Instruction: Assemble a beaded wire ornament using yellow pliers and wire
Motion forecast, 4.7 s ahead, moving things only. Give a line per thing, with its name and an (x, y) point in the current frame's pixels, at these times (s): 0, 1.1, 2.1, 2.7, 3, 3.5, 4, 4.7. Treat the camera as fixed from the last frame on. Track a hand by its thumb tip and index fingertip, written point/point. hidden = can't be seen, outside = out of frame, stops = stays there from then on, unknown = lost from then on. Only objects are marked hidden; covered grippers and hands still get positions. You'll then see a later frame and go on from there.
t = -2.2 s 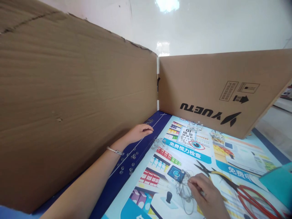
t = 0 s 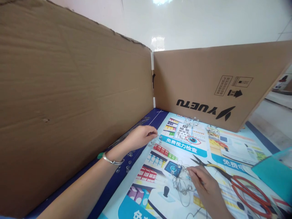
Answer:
beaded wire ornament: (183, 184) (187, 191) (183, 182) (180, 182) (179, 183) (187, 186) (189, 190) (189, 191)
left hand: (132, 133)/(133, 135) (155, 174)/(155, 175) (153, 161)/(154, 161) (153, 171)/(154, 170) (153, 170)/(154, 172) (155, 160)/(154, 162) (156, 162)/(156, 165) (156, 168)/(157, 167)
right hand: (166, 172)/(163, 171) (165, 177)/(160, 175) (166, 171)/(165, 173) (162, 178)/(160, 174) (162, 177)/(160, 175) (168, 169)/(165, 172) (169, 169)/(165, 169) (168, 173)/(163, 171)

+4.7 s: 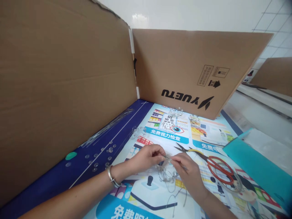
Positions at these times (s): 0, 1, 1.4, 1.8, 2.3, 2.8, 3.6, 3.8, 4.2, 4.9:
yellow-handled pliers: (191, 152) (191, 152) (191, 152) (191, 152) (191, 152) (191, 152) (191, 152) (191, 152) (199, 161) (199, 156)
left hand: (139, 157)/(140, 156) (138, 162)/(140, 154) (137, 161)/(141, 156) (138, 162)/(142, 156) (140, 154)/(141, 155) (141, 155)/(143, 153) (140, 155)/(145, 157) (139, 155)/(142, 158) (137, 149)/(137, 154) (136, 150)/(134, 153)
right hand: (150, 160)/(146, 159) (148, 161)/(146, 159) (148, 157)/(147, 158) (150, 157)/(147, 157) (151, 158)/(148, 157) (151, 158)/(147, 156) (158, 152)/(153, 151) (166, 148)/(162, 147) (166, 162)/(162, 148) (166, 153)/(165, 144)

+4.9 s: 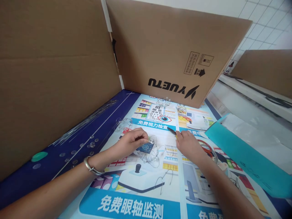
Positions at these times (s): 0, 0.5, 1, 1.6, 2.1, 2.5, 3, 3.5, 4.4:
beaded wire ornament: (150, 152) (148, 151) (149, 148) (147, 147) (150, 150) (151, 150) (150, 150) (150, 150) (143, 141)
yellow-handled pliers: (178, 136) (174, 145) (179, 147) (175, 149) (179, 152) (179, 146) (180, 149) (180, 151) hidden
right hand: (151, 138)/(151, 130) (150, 149)/(145, 141) (161, 153)/(155, 147) (160, 157)/(152, 149) (163, 160)/(155, 153) (160, 154)/(154, 146) (157, 157)/(154, 148) (158, 159)/(157, 153) unknown

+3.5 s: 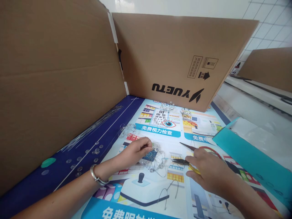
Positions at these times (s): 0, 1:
beaded wire ornament: (155, 160) (147, 150)

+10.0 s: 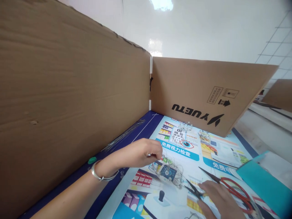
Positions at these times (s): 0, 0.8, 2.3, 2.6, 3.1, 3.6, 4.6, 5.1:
beaded wire ornament: (168, 172) (170, 177) (177, 188) (177, 189) (177, 189) (179, 191) (183, 203) (179, 198)
yellow-handled pliers: (202, 196) outside stops
left hand: (130, 154)/(133, 162) (135, 162)/(138, 169) (140, 165)/(143, 173) (140, 167)/(144, 175) (142, 169)/(145, 178) (144, 175)/(147, 184) (151, 183)/(159, 194) (148, 178)/(155, 188)
right hand: (176, 202)/(174, 185) (150, 167)/(149, 167) (155, 170)/(156, 172) (153, 173)/(155, 171) (155, 172)/(155, 171) (157, 171)/(158, 169) stops

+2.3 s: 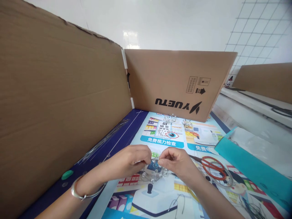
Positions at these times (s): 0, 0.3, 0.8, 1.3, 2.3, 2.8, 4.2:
beaded wire ornament: (154, 170) (154, 171) (154, 171) (155, 172) (160, 181) (156, 178) (154, 177)
left hand: (119, 159)/(122, 166) (120, 160)/(123, 167) (121, 162)/(124, 169) (122, 167)/(125, 174) (132, 172)/(139, 180) (130, 169)/(136, 176) (127, 165)/(134, 172)
right hand: (134, 160)/(136, 161) (133, 162)/(134, 161) (134, 161)/(135, 160) (135, 160)/(136, 158) (136, 159)/(137, 159) (136, 159)/(137, 157) (140, 165)/(134, 165)

